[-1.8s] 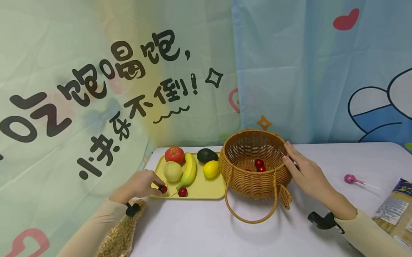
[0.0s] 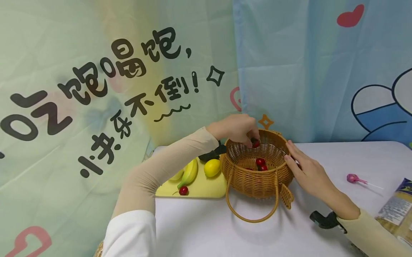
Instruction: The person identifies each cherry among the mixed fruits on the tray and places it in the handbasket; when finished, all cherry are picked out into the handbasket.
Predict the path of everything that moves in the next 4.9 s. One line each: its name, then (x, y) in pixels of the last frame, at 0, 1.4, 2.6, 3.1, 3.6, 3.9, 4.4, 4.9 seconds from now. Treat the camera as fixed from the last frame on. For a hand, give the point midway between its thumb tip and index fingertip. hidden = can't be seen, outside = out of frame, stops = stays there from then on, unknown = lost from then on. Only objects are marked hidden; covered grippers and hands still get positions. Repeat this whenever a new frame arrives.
dark red cherry: (256, 143) hidden (252, 163) stops
left hand: (260, 144) (255, 157) (268, 153) (277, 146) (237, 163) (211, 169) (191, 191) (190, 192)

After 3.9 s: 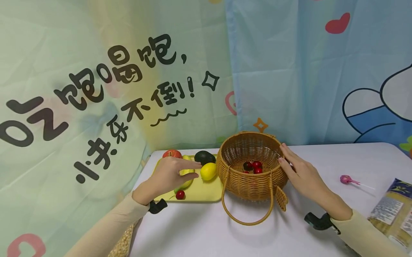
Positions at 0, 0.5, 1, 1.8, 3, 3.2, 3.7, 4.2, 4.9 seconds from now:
bright red cherry: (180, 195) (180, 195) (181, 195) (180, 194) (214, 157) (230, 155) (255, 149) (268, 154) (268, 163)
left hand: (206, 172) (188, 195) (187, 196) (189, 194) (220, 158) (236, 155) (261, 149) (272, 153) (273, 162)

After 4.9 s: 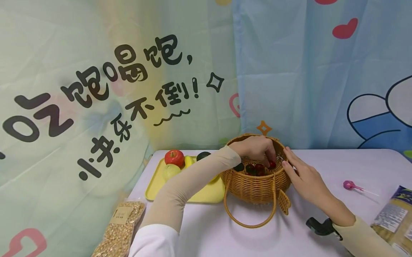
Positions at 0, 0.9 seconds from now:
left hand: (275, 165) (278, 157)

